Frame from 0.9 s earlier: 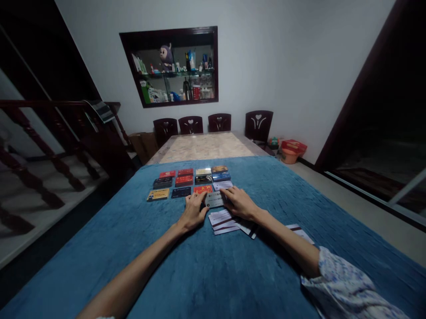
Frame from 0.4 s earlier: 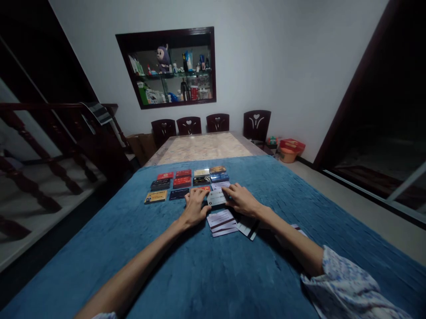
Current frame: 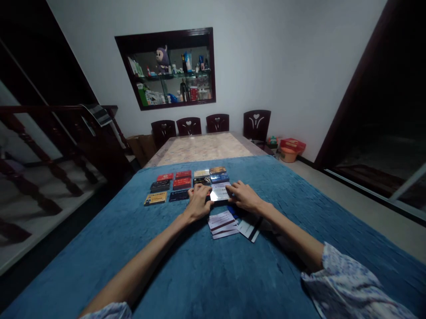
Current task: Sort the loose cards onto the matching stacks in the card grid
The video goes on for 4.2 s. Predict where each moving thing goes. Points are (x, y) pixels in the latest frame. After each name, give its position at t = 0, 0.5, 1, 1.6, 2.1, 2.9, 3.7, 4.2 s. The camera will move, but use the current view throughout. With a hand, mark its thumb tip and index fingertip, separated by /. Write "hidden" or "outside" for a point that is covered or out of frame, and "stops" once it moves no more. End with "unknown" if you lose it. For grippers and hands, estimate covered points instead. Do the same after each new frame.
pale grey-white card: (220, 193) (221, 186) stops
dark blue card: (233, 212) (233, 212) (233, 212) (233, 212) (233, 212) (233, 212) (242, 208) (242, 204)
left hand: (210, 202)/(214, 192) (213, 193)/(214, 187) (214, 192)/(215, 188) (215, 193)/(216, 188) (215, 193)/(216, 189) (226, 196)/(229, 196) (239, 217)/(233, 213) (235, 206)/(234, 211)
right hand: (231, 200)/(226, 192) (231, 190)/(228, 187) (229, 188)/(228, 188) (229, 189)/(227, 188) (229, 189)/(227, 188) (248, 196)/(242, 196) (250, 210)/(244, 206) (249, 203)/(243, 203)

